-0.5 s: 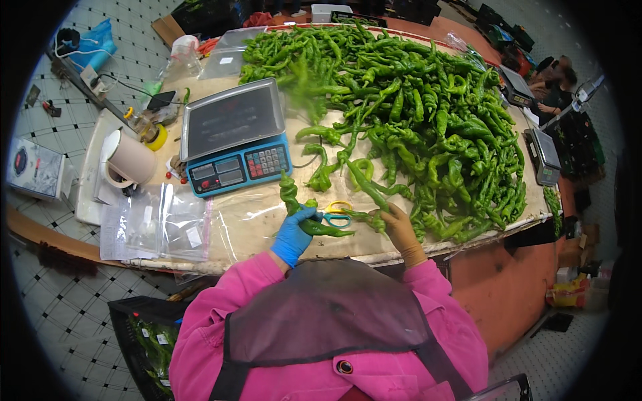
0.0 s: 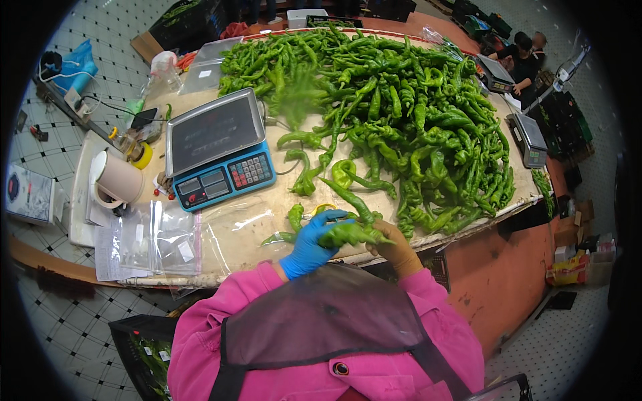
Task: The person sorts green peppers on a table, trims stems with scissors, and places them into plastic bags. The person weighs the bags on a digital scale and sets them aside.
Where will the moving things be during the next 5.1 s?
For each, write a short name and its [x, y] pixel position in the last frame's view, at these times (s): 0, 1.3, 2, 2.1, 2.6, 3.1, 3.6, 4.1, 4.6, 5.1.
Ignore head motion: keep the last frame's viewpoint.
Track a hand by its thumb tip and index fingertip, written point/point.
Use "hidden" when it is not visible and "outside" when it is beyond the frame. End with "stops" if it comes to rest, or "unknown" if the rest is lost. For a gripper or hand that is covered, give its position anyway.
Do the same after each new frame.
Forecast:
bunch of green peppers: [346, 234] [316, 211] [316, 235] [314, 237] [305, 228] [315, 227] [349, 213] [339, 215] [251, 222] [273, 223]
yellow and teal scissors: [323, 211] [323, 211] [323, 211] [323, 211] [323, 211] [323, 211] [323, 211] [323, 211] [314, 219] [341, 233]
long slender green pepper: [348, 198] [331, 198] [360, 211] stops
large twisted light green pepper: hidden hidden hidden hidden [441, 215] [436, 224] [405, 231] [349, 206] [249, 209] [278, 213]
left hand: [342, 243]/[350, 217] [325, 203]/[324, 199] [316, 209]/[333, 209] [313, 210]/[325, 209] [308, 211]/[310, 211] [328, 219]/[332, 216] [361, 221]/[364, 211] [354, 222]/[359, 213] [249, 204]/[259, 200] [280, 206]/[285, 205]
right hand: [371, 232]/[360, 228] [336, 210]/[337, 193] [443, 238]/[451, 226] [458, 251]/[466, 240] [422, 226]/[428, 213] [433, 236]/[445, 213] [417, 213]/[396, 207] [364, 203]/[356, 187] [327, 216]/[324, 213] [348, 240]/[352, 236]

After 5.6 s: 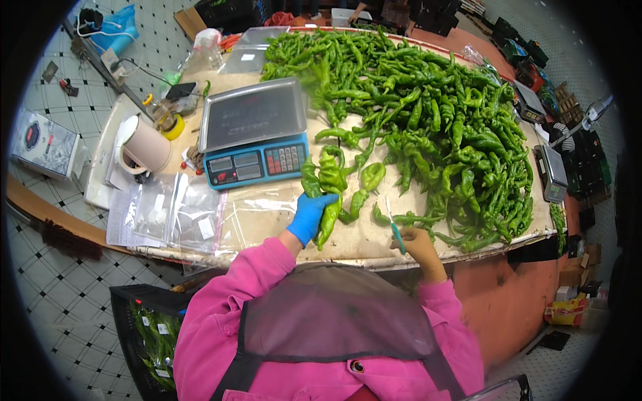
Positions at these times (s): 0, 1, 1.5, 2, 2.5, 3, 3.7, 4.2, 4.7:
bunch of green peppers: [321, 192] [348, 196] [284, 201] [297, 211] [334, 206] [339, 209] [345, 214] [353, 204] [346, 206]
yellow and teal scissors: [395, 233] [396, 224] [335, 244] [348, 243] stops
long slender green pepper: [406, 219] [406, 219] [406, 219] [382, 232] [409, 229] [359, 223] [360, 235] [366, 232] [365, 221]
large twisted light green pepper: [331, 190] [365, 201] [288, 191] [301, 201] [342, 205] [347, 199] [352, 207] [360, 201] [352, 200]
small hooked green pepper: hidden hidden [400, 258] [400, 258] [400, 258] [400, 258] [410, 232] [412, 225] hidden
left hand: [336, 195]/[333, 188] [350, 213]/[348, 192] [286, 188]/[294, 181] [298, 202]/[308, 190] [338, 212]/[345, 200] [331, 205]/[342, 201] [339, 201]/[354, 204] [344, 198]/[359, 202] [340, 192]/[351, 191]
right hand: [392, 245]/[395, 239] [386, 231]/[403, 236] [342, 249]/[349, 244] [384, 238]/[389, 231] [406, 221]/[393, 219] [356, 231]/[359, 213] [408, 241]/[406, 233] [410, 233]/[406, 226] [443, 264]/[450, 251]

